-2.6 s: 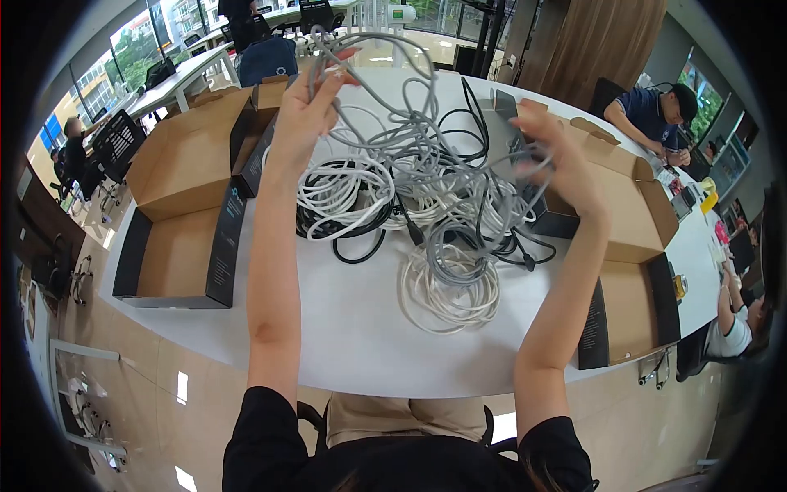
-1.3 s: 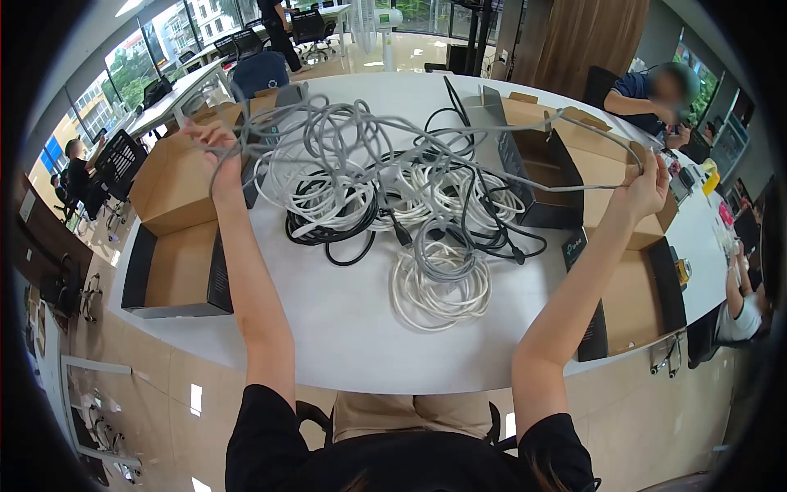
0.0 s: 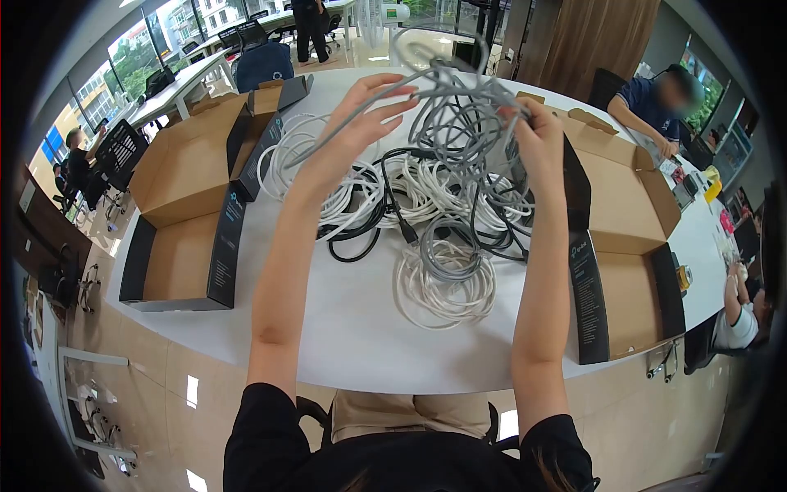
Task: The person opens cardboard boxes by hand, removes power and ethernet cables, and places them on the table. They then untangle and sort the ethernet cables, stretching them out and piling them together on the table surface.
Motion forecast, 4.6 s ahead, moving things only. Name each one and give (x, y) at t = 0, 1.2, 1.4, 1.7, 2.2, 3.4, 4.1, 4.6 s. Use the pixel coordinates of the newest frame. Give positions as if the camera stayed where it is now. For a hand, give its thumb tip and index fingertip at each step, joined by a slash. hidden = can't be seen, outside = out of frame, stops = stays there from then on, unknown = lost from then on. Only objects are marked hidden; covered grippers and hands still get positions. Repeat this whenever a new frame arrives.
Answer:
long gray ethernet cable: (457, 117) (417, 104) (423, 97) (416, 104) (452, 141) (348, 119) (352, 123) (375, 118)
left hand: (388, 104)/(396, 76) (349, 91)/(342, 108) (351, 95)/(345, 108) (356, 104)/(370, 106) (425, 144)/(392, 112) (129, 126)/(135, 130) (204, 154)/(198, 136) (407, 245)/(406, 220)
right hand: (505, 111)/(500, 108) (456, 117)/(460, 115) (448, 117)/(451, 118) (494, 81)/(484, 83) (472, 25)/(471, 30) (537, 92)/(545, 111) (469, 104)/(490, 82) (438, 207)/(448, 189)

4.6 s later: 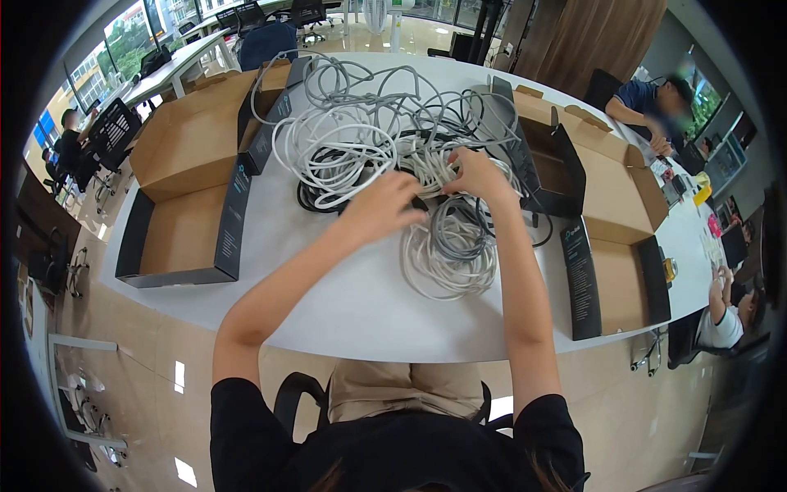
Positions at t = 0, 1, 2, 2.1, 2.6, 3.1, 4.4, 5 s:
white ethernet cable: (457, 170) (488, 103) (384, 77) (372, 70) (355, 79) (390, 82) (385, 100) (385, 100)
white ethernet cable: (502, 187) (502, 187) (502, 187) (502, 187) (502, 187) (502, 187) (479, 177) (466, 140)
left hand: (419, 217)/(419, 194) (508, 404)/(534, 371) (172, 106)/(184, 95) (160, 117)/(170, 103) (168, 137)/(172, 125) (237, 79)/(243, 67) (455, 197)/(455, 193) (479, 157)/(471, 148)
right hand: (445, 185)/(455, 169) (516, 98)/(507, 94) (569, 116)/(561, 106) (582, 119)/(577, 108) (633, 134)/(635, 126) (567, 69)/(572, 64) (464, 200)/(479, 185) (483, 126)/(477, 139)

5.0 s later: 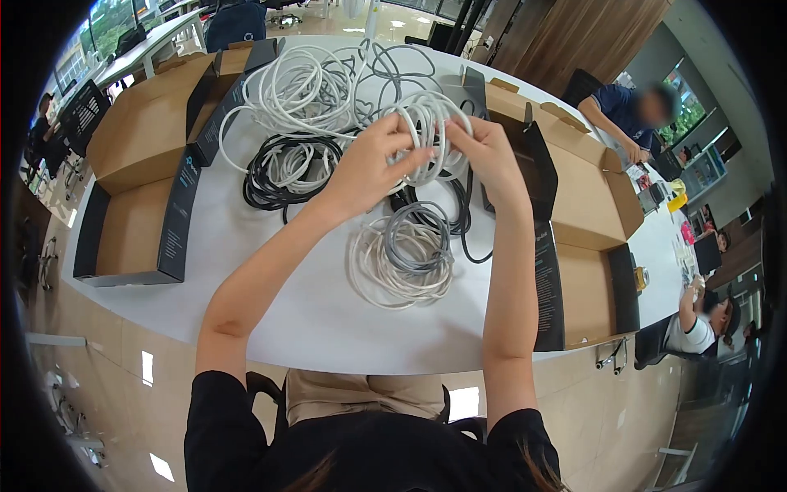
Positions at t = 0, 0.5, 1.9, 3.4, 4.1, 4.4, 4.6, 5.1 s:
white ethernet cable: (425, 135) (361, 94) (389, 141) (389, 102) (403, 131) (401, 131) (396, 130) (389, 129)
left hand: (434, 157)/(427, 146) (223, 57)/(234, 56) (382, 129)/(385, 127) (347, 78)/(360, 75) (379, 125)/(392, 125) (379, 134)/(365, 128) (379, 142)/(369, 131) (367, 120)/(359, 116)
right hand: (443, 121)/(436, 135) (500, 113)/(482, 122) (480, 105)/(464, 74) (416, 138)/(394, 121) (406, 126)/(413, 122) (405, 130)/(408, 124) (401, 133)/(403, 127) (413, 123)/(413, 114)

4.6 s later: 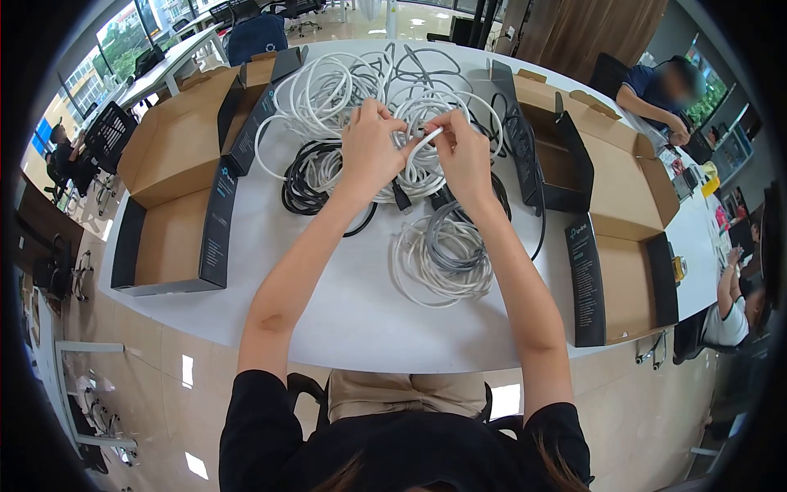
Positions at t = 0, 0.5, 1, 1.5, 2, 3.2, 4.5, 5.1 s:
white ethernet cable: (430, 129) (423, 129) (422, 118) (392, 110) (357, 95) (351, 101) stops
white ethernet cable: (421, 178) (421, 178) (421, 178) (421, 178) (421, 178) (402, 169) (373, 118) (368, 89)
left hand: (414, 142)/(403, 132) (400, 121)/(391, 117) (396, 108)/(405, 114) (306, 54)/(325, 58) (175, 100)/(150, 86) (329, 89)/(318, 79) (203, 64)/(249, 60) (220, 112)/(220, 96)
right hand: (435, 132)/(437, 126) (446, 121)/(446, 113) (455, 113)/(471, 84) (479, 120)/(484, 96) (592, 79)/(599, 69) (428, 189)/(426, 175) (602, 99)/(597, 91) (571, 67)/(570, 65)

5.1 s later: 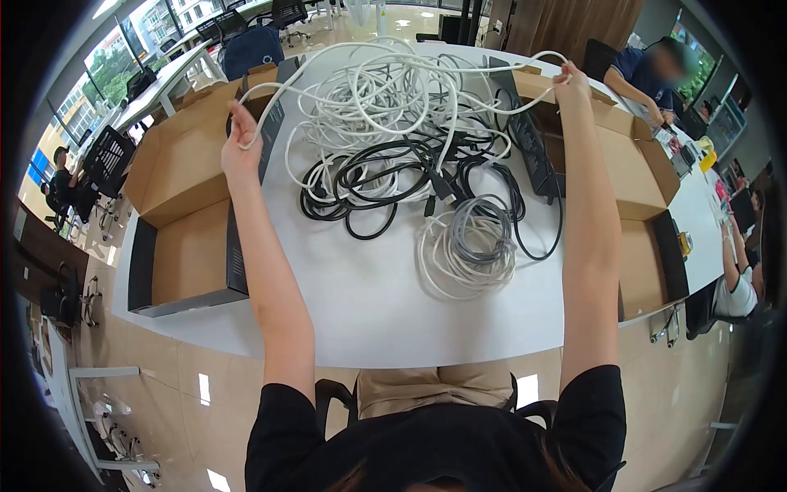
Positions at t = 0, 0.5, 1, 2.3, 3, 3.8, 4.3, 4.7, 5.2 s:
white ethernet cable: (400, 93) (398, 127) stops
black power cable: (489, 188) (489, 188) (492, 190) (470, 125) (511, 118) stops
short gray ethernet cable: (481, 231) (481, 231) (481, 231) (481, 231) (507, 162) (479, 92) (419, 61) (385, 59) (429, 81)
left hand: (231, 124)/(230, 109) (276, 139)/(275, 131) (286, 69)/(293, 63) (461, 272)/(483, 252) (476, 155)/(479, 150) (456, 116)/(454, 101) (279, 62)/(292, 59) (232, 68)/(246, 62) (368, 84)/(385, 86)
right hand: (567, 60)/(566, 57) (499, 79)/(503, 65) (474, 207)/(485, 196) (455, 80)/(458, 79) (541, 70)/(533, 88) (530, 86)/(520, 66) (583, 88)/(580, 76) (575, 82)/(573, 68) (448, 121)/(474, 58)

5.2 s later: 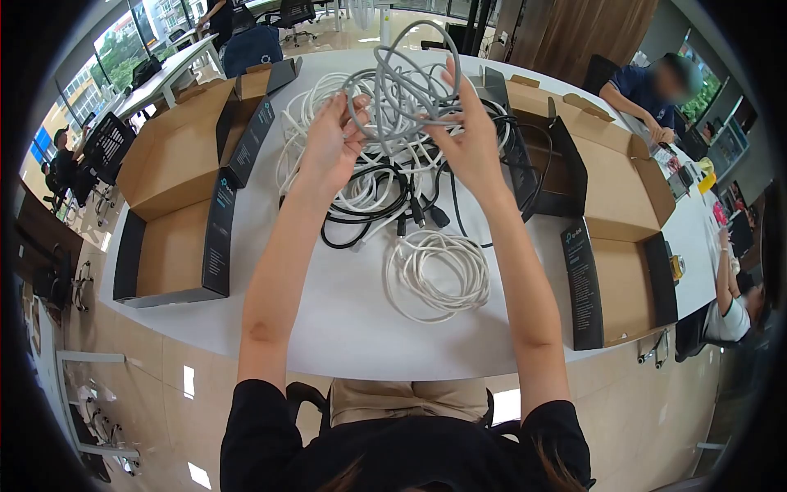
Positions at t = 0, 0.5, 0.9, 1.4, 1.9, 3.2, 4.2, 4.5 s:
short gray ethernet cable: (406, 91) (383, 74) (384, 83) (430, 118) (404, 98) (396, 100) (396, 109) (396, 109)
thin off-white ethernet cable: (438, 274) (438, 274) (438, 274) (438, 274) (438, 274) (438, 274) (434, 285) (466, 272)
left hand: (342, 92)/(359, 95) (202, 82)/(216, 76) (182, 88)/(197, 82) (356, 98)/(367, 102) (313, 89)/(322, 90) (335, 116)/(345, 106) (413, 266)/(413, 250) (434, 293)/(449, 254)
right hand: (422, 133)/(452, 67) (585, 92)/(573, 91) (626, 114)/(611, 114) (520, 83)/(555, 57) (469, 101)/(499, 73) (477, 121)/(475, 101) (472, 304)/(476, 295) (529, 196)/(526, 197)

